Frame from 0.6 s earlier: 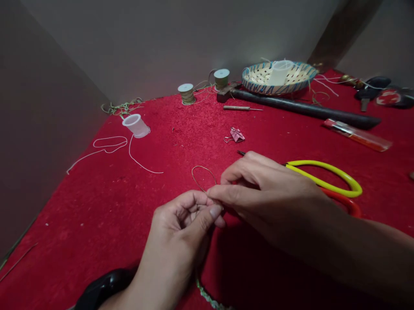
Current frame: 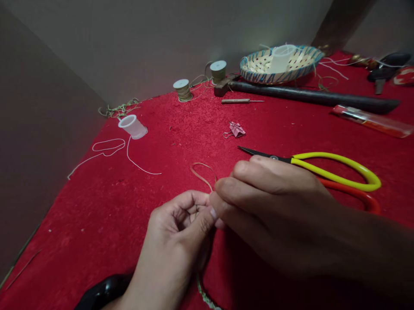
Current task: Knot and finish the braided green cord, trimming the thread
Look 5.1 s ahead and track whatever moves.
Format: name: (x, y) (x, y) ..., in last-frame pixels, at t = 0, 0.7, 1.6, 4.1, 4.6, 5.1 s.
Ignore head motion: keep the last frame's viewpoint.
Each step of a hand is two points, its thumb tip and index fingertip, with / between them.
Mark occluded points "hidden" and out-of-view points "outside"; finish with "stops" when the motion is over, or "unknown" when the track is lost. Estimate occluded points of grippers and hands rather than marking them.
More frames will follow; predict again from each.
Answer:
braided green cord: (202, 293) (207, 287) (206, 280) (208, 295) stops
left hand: (229, 200)/(222, 218) (227, 198)/(223, 213) (237, 209)/(225, 218) (222, 198)/(216, 210) (222, 199)/(214, 216) (226, 199)/(221, 213)
right hand: (222, 200)/(220, 225) (225, 193)/(224, 225) (232, 193)/(224, 213) unknown

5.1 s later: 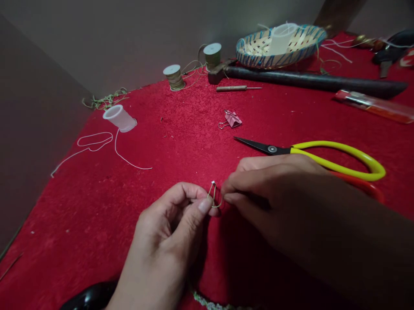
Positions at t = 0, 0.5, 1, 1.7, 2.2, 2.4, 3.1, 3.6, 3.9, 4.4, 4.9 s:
left hand: (220, 195)/(215, 210) (223, 194)/(218, 211) (217, 196)/(215, 211) (226, 199)/(216, 212) (221, 196)/(214, 212) (228, 200)/(215, 212) (223, 196)/(217, 212) (224, 193)/(216, 211) stops
right hand: (235, 191)/(230, 211) (229, 194)/(223, 191) (219, 202)/(220, 196) (232, 197)/(219, 197) (210, 185)/(200, 189) (223, 190)/(209, 197) (227, 192)/(220, 196) (225, 195)/(217, 213) (231, 192)/(214, 203) (229, 187)/(217, 200) (227, 191)/(217, 202)

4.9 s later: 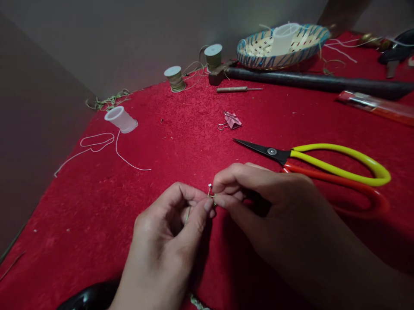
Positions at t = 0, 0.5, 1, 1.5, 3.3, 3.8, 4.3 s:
braided green cord: (196, 301) (199, 300) (197, 299) (196, 297) (189, 304) hidden outside
left hand: (221, 194)/(214, 211) (219, 195)/(212, 211) (224, 196)/(216, 209) (221, 194)/(213, 209) (216, 200)/(209, 218) unknown

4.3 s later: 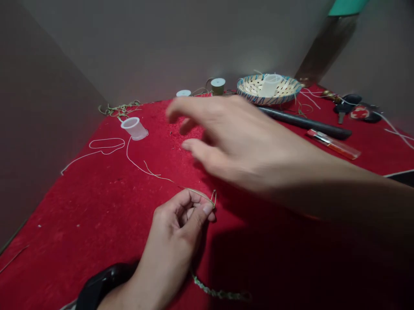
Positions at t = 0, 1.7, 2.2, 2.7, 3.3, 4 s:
braided green cord: (199, 283) (200, 271) (201, 270) (199, 269) (201, 267) (201, 265)
left hand: (217, 198)/(213, 217) (219, 199)/(215, 211) (218, 201)/(213, 212) (223, 204)/(214, 216) (218, 201)/(213, 214) (225, 202)/(216, 213)
right hand: (198, 144)/(172, 137) (207, 197)/(210, 211) (211, 196)/(202, 209) unknown

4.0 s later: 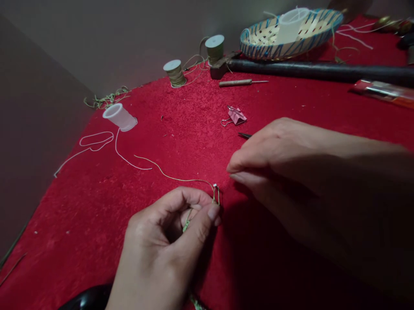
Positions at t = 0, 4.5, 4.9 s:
braided green cord: (196, 302) (191, 227) outside
left hand: (230, 201)/(219, 216) (234, 203)/(218, 219) (237, 215)/(214, 223)
right hand: (242, 163)/(239, 193) (209, 210)/(209, 218) (223, 211)/(222, 227)

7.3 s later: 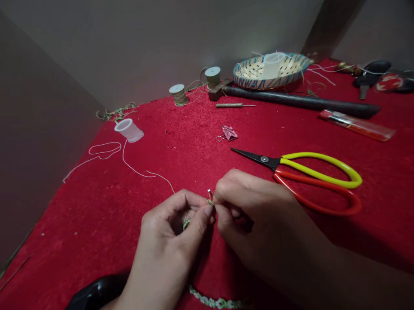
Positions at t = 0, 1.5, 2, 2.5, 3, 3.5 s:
braided green cord: (197, 294) (195, 295) (195, 294) (197, 288) (194, 284) (194, 281)
left hand: (231, 182)/(217, 193) (216, 200)/(212, 220) (221, 201)/(219, 216) (222, 210)/(215, 219) (219, 213)/(212, 222) (220, 213)/(210, 223)
right hand: (227, 202)/(228, 220) (294, 204)/(285, 212) (224, 206)/(217, 220) (225, 212)/(226, 234) (216, 214)/(214, 221) (223, 211)/(222, 230)

